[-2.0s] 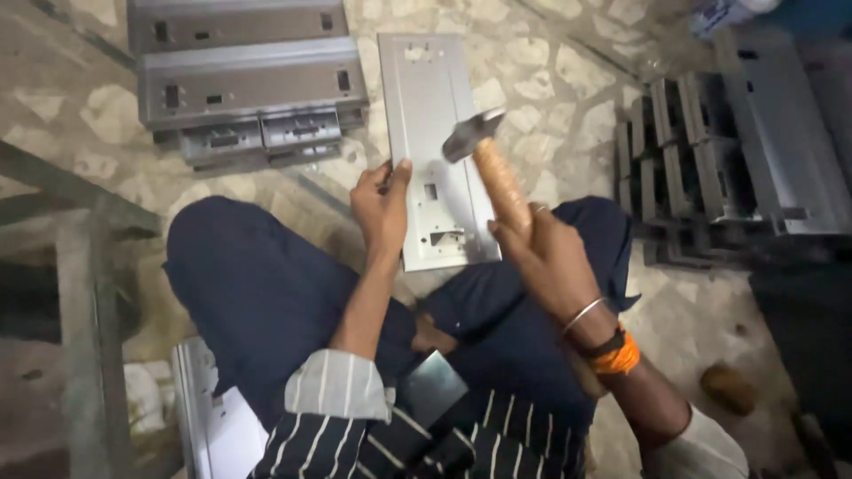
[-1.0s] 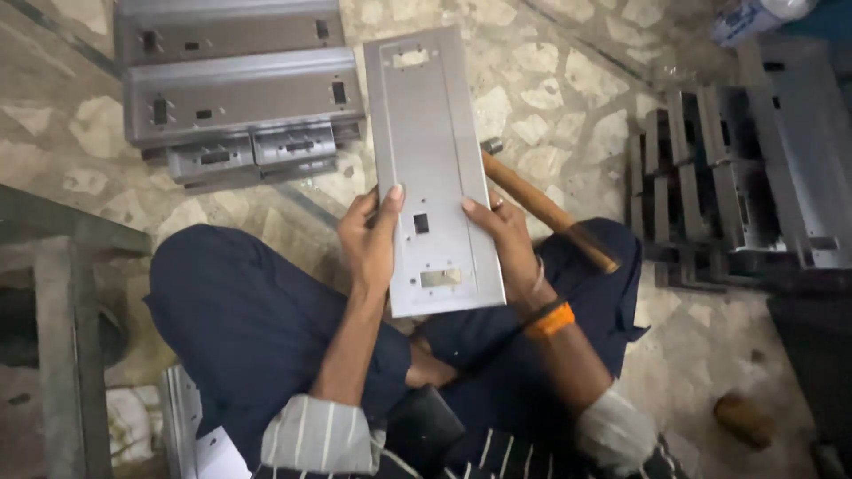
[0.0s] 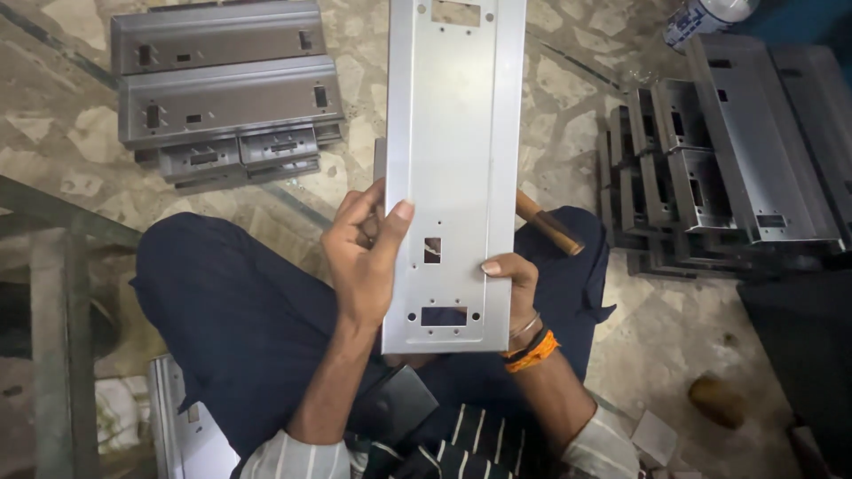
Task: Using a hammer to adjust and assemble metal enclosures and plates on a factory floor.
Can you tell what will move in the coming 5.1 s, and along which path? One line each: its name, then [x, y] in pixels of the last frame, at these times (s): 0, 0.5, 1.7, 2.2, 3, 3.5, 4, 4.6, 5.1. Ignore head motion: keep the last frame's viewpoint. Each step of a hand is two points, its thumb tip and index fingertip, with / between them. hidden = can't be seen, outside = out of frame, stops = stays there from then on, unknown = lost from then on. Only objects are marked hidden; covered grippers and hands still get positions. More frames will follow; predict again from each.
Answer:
silver metal tray panel with cutouts: [453, 170] [435, 174] [373, 121] [207, 80] [207, 42] [187, 56] [192, 61] stops
left hand: [407, 207]/[396, 180] [394, 205]/[387, 181] [300, 140]/[305, 123] [230, 105]/[265, 81] [190, 161]/[220, 153] [187, 149]/[200, 125] [175, 152]/[201, 143] stops
right hand: [494, 266]/[443, 224] [470, 239]/[438, 236] [415, 150]/[404, 127] [236, 168]/[228, 103] [207, 130]/[189, 95] [192, 127]/[181, 100] [251, 131]/[253, 108] [245, 129]/[251, 100] [306, 57]/[278, 31]

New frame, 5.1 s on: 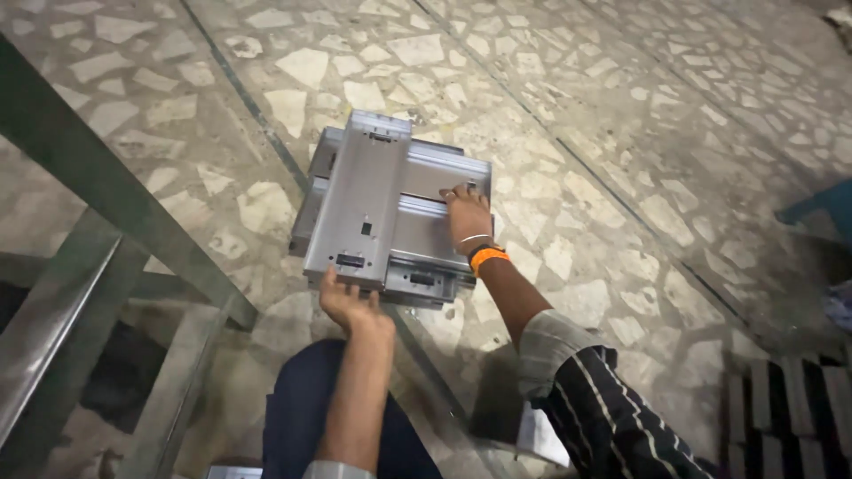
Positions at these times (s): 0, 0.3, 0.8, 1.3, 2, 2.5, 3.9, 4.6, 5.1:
left hand: [326, 272]/[337, 267] [330, 269]/[337, 264] [324, 270]/[334, 262] [322, 267]/[304, 270] [484, 333]/[485, 331] [478, 351]/[482, 361] [474, 357]/[481, 355] stops
right hand: [457, 218]/[442, 192] [453, 209]/[445, 203] [446, 207]/[446, 202] [447, 219]/[446, 205] [546, 414]/[552, 403] [546, 411]/[543, 406] [529, 415]/[539, 396] [538, 414]/[540, 409] [540, 409]/[545, 404]

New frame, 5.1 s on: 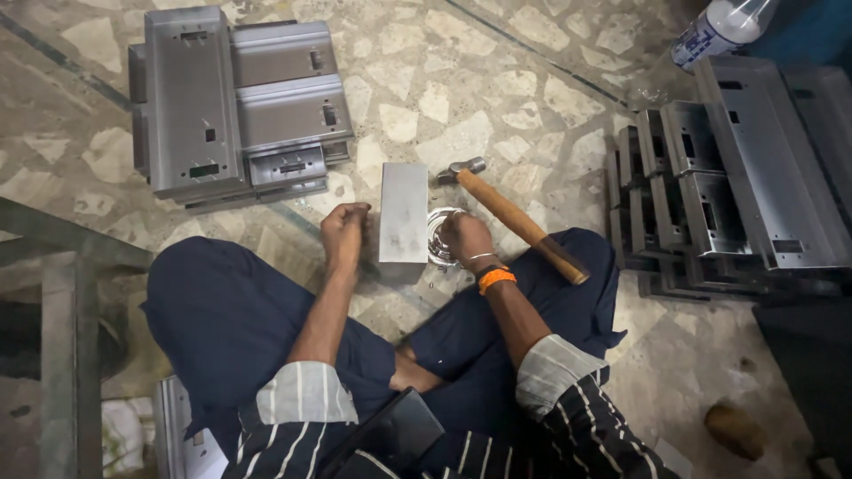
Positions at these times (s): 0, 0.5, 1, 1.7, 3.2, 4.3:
left hand: [361, 210]/[368, 209] [365, 206]/[371, 205] [366, 206]/[371, 205] [368, 205]/[374, 204] [365, 206]/[371, 205] [607, 290]/[603, 276]
right hand: [443, 234]/[447, 230] [462, 214]/[460, 215] [457, 237]/[453, 228] [393, 252]/[396, 245] [419, 261]/[423, 234] [721, 208]/[731, 194]

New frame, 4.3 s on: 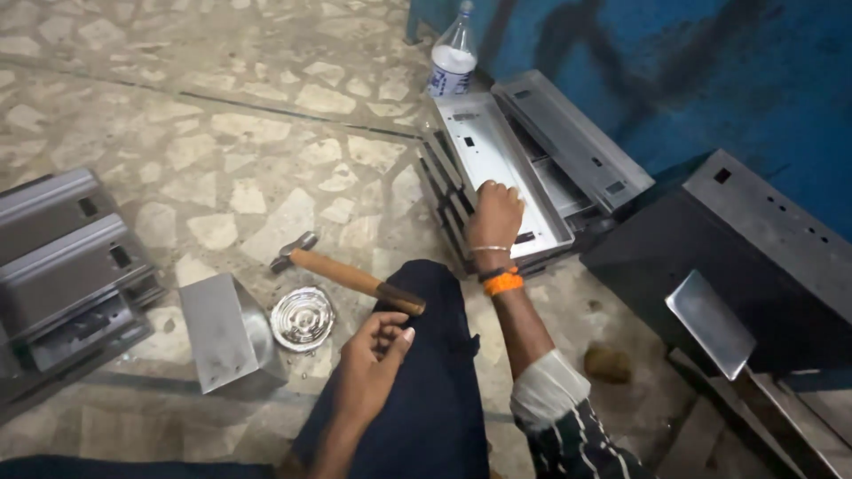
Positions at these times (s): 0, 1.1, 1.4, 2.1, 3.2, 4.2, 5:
wooden-handled hammer: [346, 275] [346, 275] [346, 275] [346, 275] [346, 275] [285, 243] [296, 305]
silver metal tray panel with cutouts: [499, 173] [42, 306] [88, 303] [101, 305] [113, 303] [121, 300] [121, 301]
left hand: [410, 335]/[406, 321] [87, 327]/[87, 302] [136, 332]/[123, 305] [145, 336]/[133, 306] [153, 336]/[130, 303] [157, 333]/[140, 306] [157, 325]/[142, 307]
right hand: [484, 212]/[485, 197] [187, 358]/[197, 312] [201, 400]/[219, 323] [207, 401]/[228, 328] [218, 393]/[238, 325] [287, 300]/[300, 266] [240, 398]/[259, 360]

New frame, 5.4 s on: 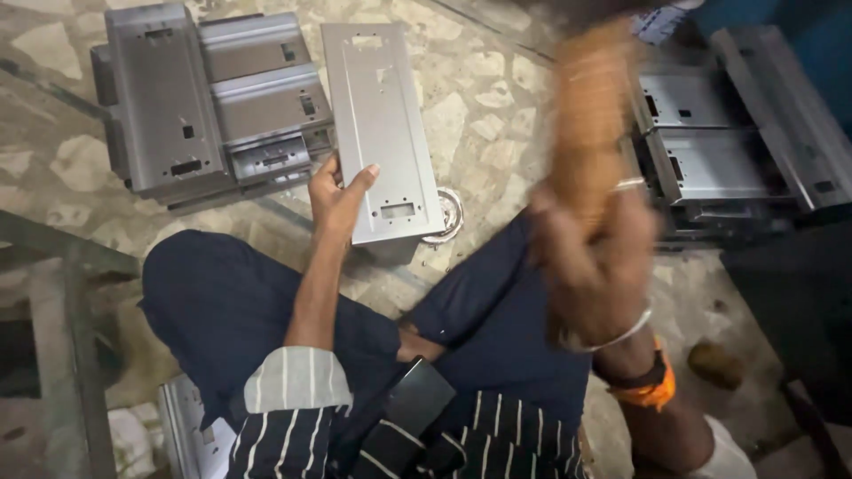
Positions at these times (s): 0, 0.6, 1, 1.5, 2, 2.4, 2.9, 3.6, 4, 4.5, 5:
wooden-handled hammer: [590, 120] [645, 126] [436, 189] [454, 237] [471, 224] [483, 175] [489, 194] stops
silver metal tray panel with cutouts: [381, 132] [382, 138] [378, 136] [372, 140] [374, 139] [376, 139] [363, 117] [292, 146] [297, 143] [301, 145] [303, 148]
left hand: [374, 171]/[364, 154] [375, 176]/[366, 162] [373, 175]/[364, 157] [371, 177]/[358, 159] [371, 177]/[359, 161] [371, 174]/[359, 157] [346, 167]/[350, 154] [307, 177]/[353, 165] [313, 183]/[356, 172] stops
right hand: [542, 193]/[551, 190] [537, 206]/[543, 202] [445, 251]/[471, 242] [450, 277]/[479, 278] [470, 256]/[487, 266] [486, 192]/[494, 179] [403, 179]/[421, 191] [432, 217]/[435, 216] [441, 224]/[438, 218] [424, 234]/[422, 219] [424, 229]/[426, 217]

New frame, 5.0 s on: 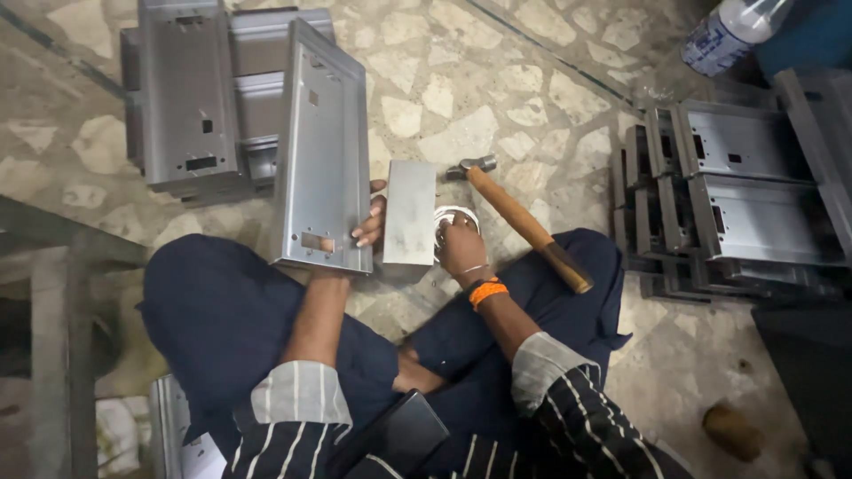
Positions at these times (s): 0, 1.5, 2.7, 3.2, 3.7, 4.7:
silver metal tray panel with cutouts: [325, 152] [315, 155] [320, 152] [321, 150] [325, 148] [413, 160]
left hand: [333, 189]/[381, 184] [328, 193]/[375, 186] [331, 192]/[376, 188] [328, 188]/[376, 188] [325, 196]/[372, 192] [388, 193]/[377, 194]
right hand: [441, 242]/[444, 231] [432, 259]/[432, 250] [424, 258]/[417, 248] [421, 262]/[415, 250] [418, 263]/[415, 234] [442, 274]/[448, 257]

